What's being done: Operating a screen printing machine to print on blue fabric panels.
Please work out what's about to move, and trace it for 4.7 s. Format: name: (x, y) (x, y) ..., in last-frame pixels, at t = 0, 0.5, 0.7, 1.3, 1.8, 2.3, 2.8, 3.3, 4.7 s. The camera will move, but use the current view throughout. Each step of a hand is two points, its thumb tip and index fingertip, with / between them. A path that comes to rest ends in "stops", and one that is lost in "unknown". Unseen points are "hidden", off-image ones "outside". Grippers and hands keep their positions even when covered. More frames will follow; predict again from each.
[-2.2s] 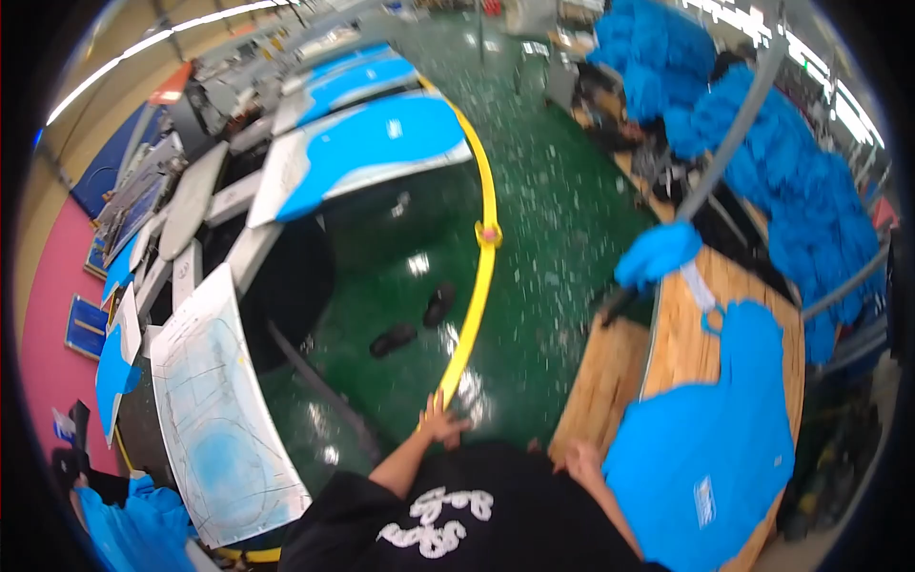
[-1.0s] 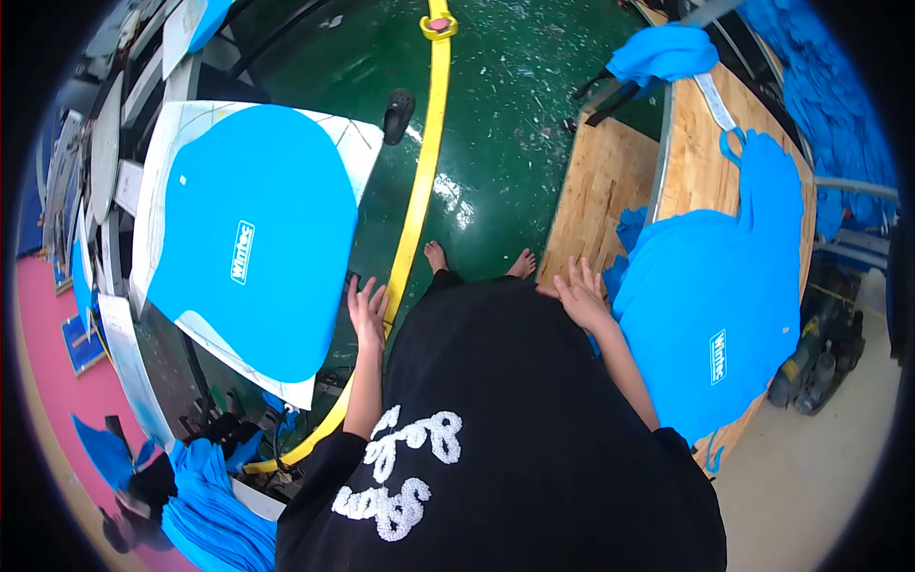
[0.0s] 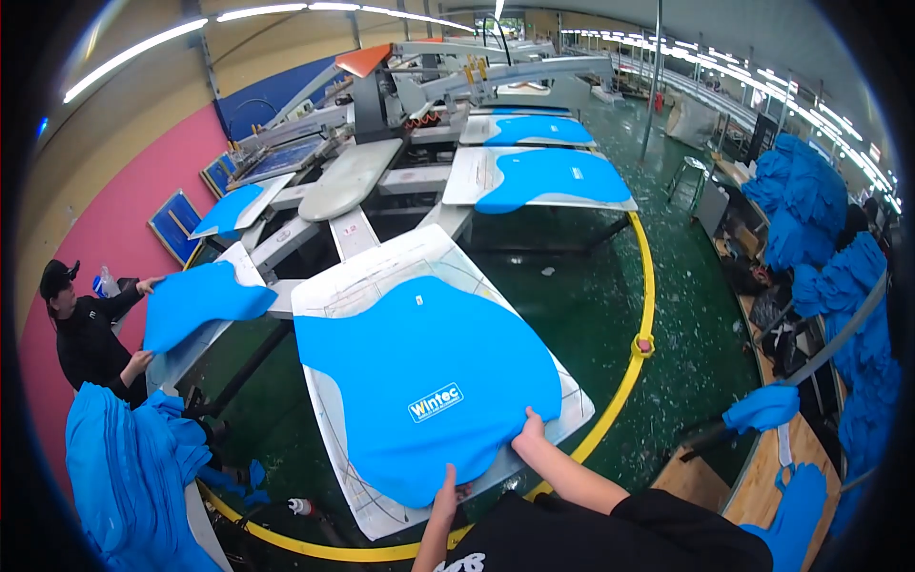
blue printed fabric panel: (426, 383) (431, 374) (541, 420) hidden hidden hidden hidden hidden hidden
left hand: (453, 465)/(464, 469) (352, 436)/(375, 403) (377, 425)/(408, 400) (778, 408)/(792, 427) unknown
right hand: (526, 400)/(518, 402) (570, 379)/(547, 380) (696, 406)/(673, 400) unknown

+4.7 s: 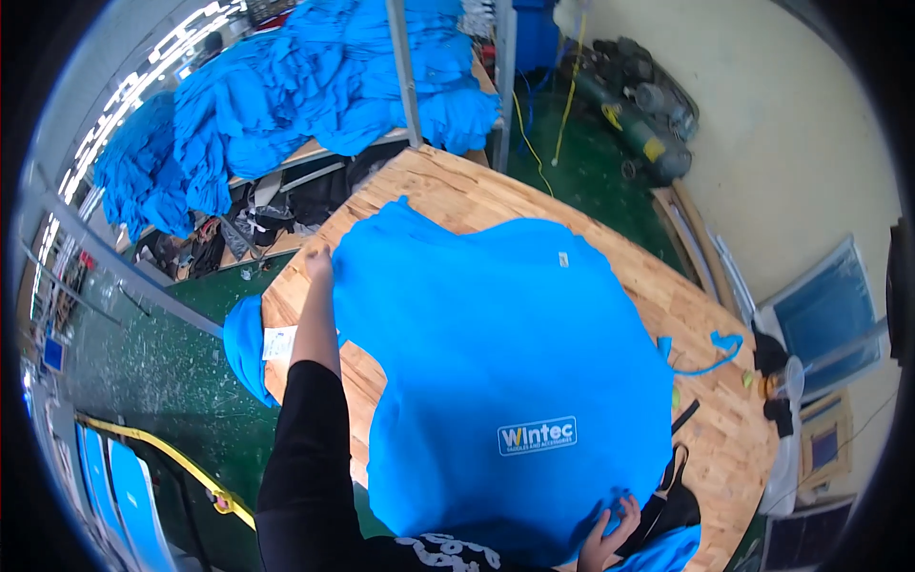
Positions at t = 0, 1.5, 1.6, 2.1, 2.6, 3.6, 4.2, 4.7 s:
blue printed fabric panel: (515, 379) outside outside outside outside outside outside hidden
blue printed fabric panel: (136, 500) outside outside outside outside (439, 210) (544, 388) (523, 422)
left hand: (328, 245)/(317, 252) outside outside unknown
right hand: (616, 510)/(624, 503) outside outside outside outside (831, 225)/(800, 199) (764, 411)/(748, 388) (650, 495)/(642, 480)

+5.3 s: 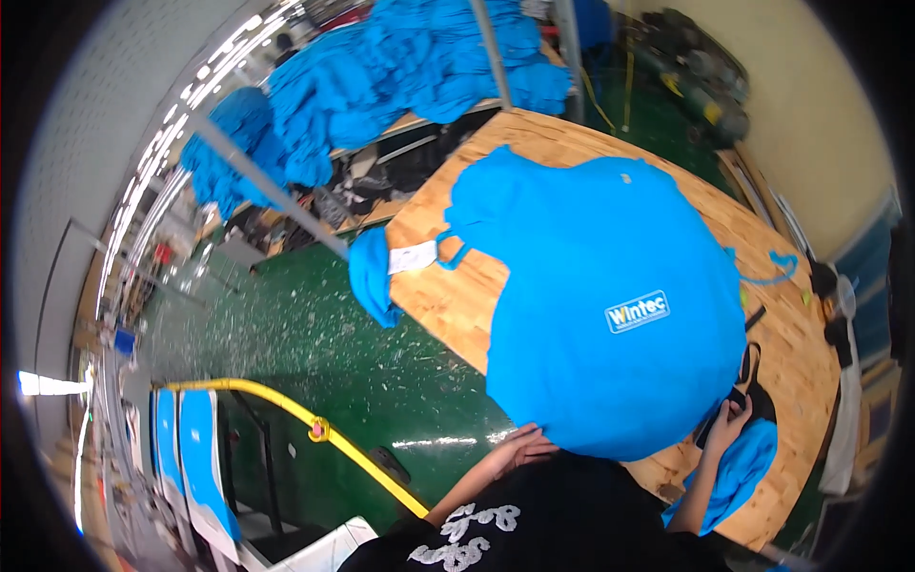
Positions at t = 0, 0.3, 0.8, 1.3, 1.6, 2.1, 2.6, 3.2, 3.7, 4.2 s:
blue printed fabric panel: (608, 300) (608, 300) (547, 269) (540, 250) (541, 246) (495, 272) stops
blue printed fabric panel: (200, 458) (200, 458) (200, 458) (200, 458) (200, 458) (200, 458) (200, 458) (200, 458) outside outside
left hand: (537, 430)/(548, 428) (505, 475)/(501, 464) (493, 551)/(496, 556) (518, 540)/(522, 540) (530, 558)/(533, 561) (501, 546)/(504, 547) (441, 571)/(449, 564) outside outside outside
right hand: (728, 401)/(747, 395) (611, 305)/(619, 284) (495, 219)/(488, 188) (490, 199)/(487, 185) (473, 176)/(465, 171) (403, 315)/(386, 305) (425, 512)/(392, 503) (436, 558)/(434, 555) outside outside

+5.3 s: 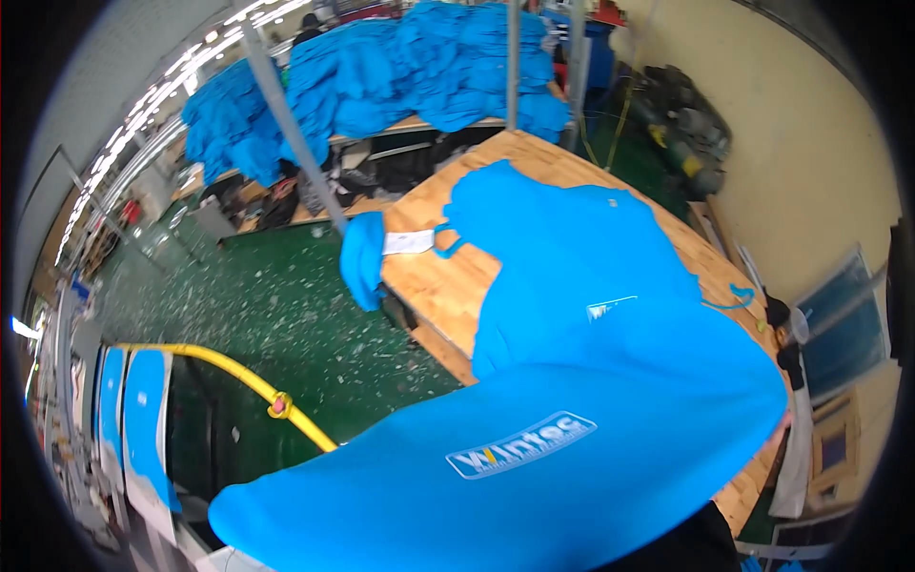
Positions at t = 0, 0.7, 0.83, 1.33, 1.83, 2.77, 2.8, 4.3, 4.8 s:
blue printed fabric panel: (522, 458) (607, 131) (624, 126) (625, 288) (613, 287) (610, 271) (610, 270) (544, 310) (544, 310)
left hand: (217, 509)/(213, 467) outside/(506, 5) (494, 13)/(513, 26) (509, 337)/(520, 349) (491, 330)/(504, 344) (469, 191)/(461, 176) (464, 192)/(462, 174) (477, 463)/(461, 446) (412, 500)/(393, 498)
right hand: (785, 405)/(781, 371) (788, 152)/(770, 140) (801, 189)/(784, 173) (712, 365)/(697, 365) (681, 382)/(677, 381) (687, 386)/(679, 384) (687, 386)/(679, 385) (686, 379)/(705, 382) (517, 324)/(522, 294)

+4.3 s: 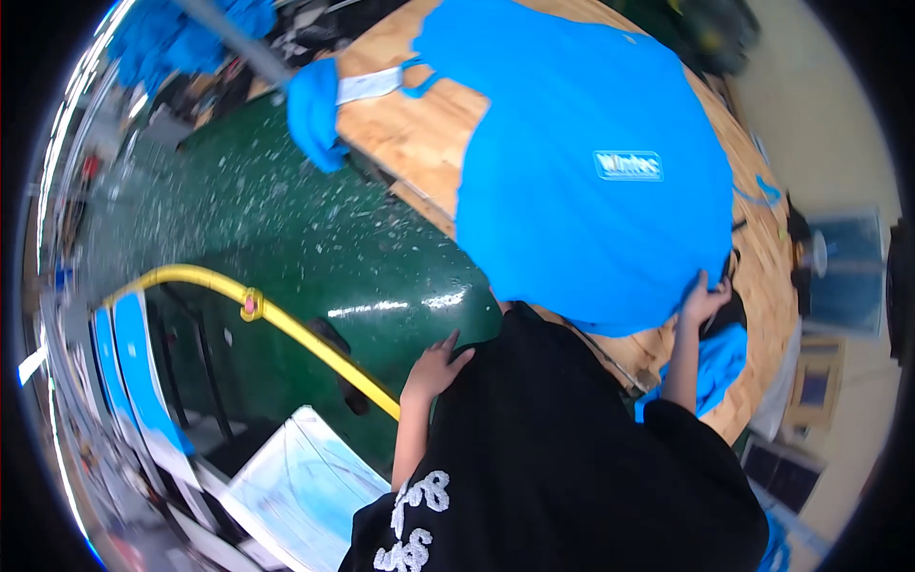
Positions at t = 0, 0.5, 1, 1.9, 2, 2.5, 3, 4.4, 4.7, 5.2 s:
left hand: (468, 351)/(449, 327) (400, 397)/(380, 393) (425, 380)/(404, 372) (453, 353)/(433, 339) (460, 346)/(441, 335) (423, 377)/(409, 376) (429, 403)/(421, 403) (417, 374)/(404, 374) (417, 396)/(419, 371) (340, 401)/(356, 391)
right hand: (707, 272)/(725, 280) (513, 178)/(520, 140) (500, 200)/(502, 168) (501, 200)/(503, 168) (501, 200)/(503, 167) (503, 194)/(504, 163) (498, 197)/(499, 164) (499, 196)/(508, 169) (499, 193)/(511, 166) (517, 188)/(519, 164)

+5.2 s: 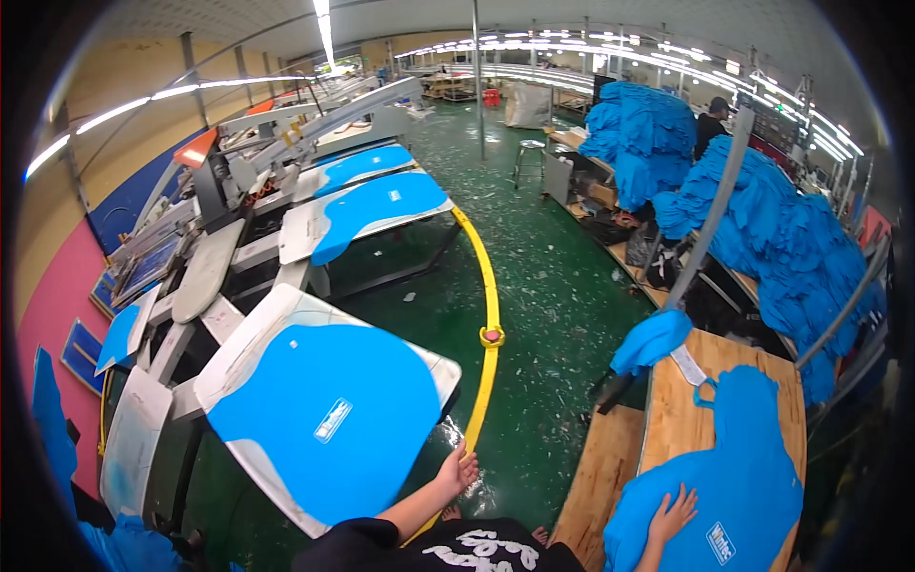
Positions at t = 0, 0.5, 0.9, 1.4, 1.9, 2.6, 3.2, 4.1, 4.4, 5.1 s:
blue printed fabric panel: (332, 412) (332, 412) (308, 443) (287, 440) (287, 425) (507, 461) (730, 559) hidden (763, 536) (740, 532)
left hand: (461, 441)/(468, 452) (403, 481)/(419, 492) (369, 509)/(385, 515) (366, 500)/(376, 514) (300, 475)/(313, 464) (355, 394)/(371, 394) (704, 381)/(714, 353) (802, 358)/(810, 379) (675, 480)/(671, 493) (623, 536)/(642, 490)
right hand: (672, 497)/(686, 489) (663, 494)/(679, 486) (461, 497)/(456, 492) (380, 498)/(396, 519) (341, 427)/(344, 413) (647, 455)/(637, 466) unknown

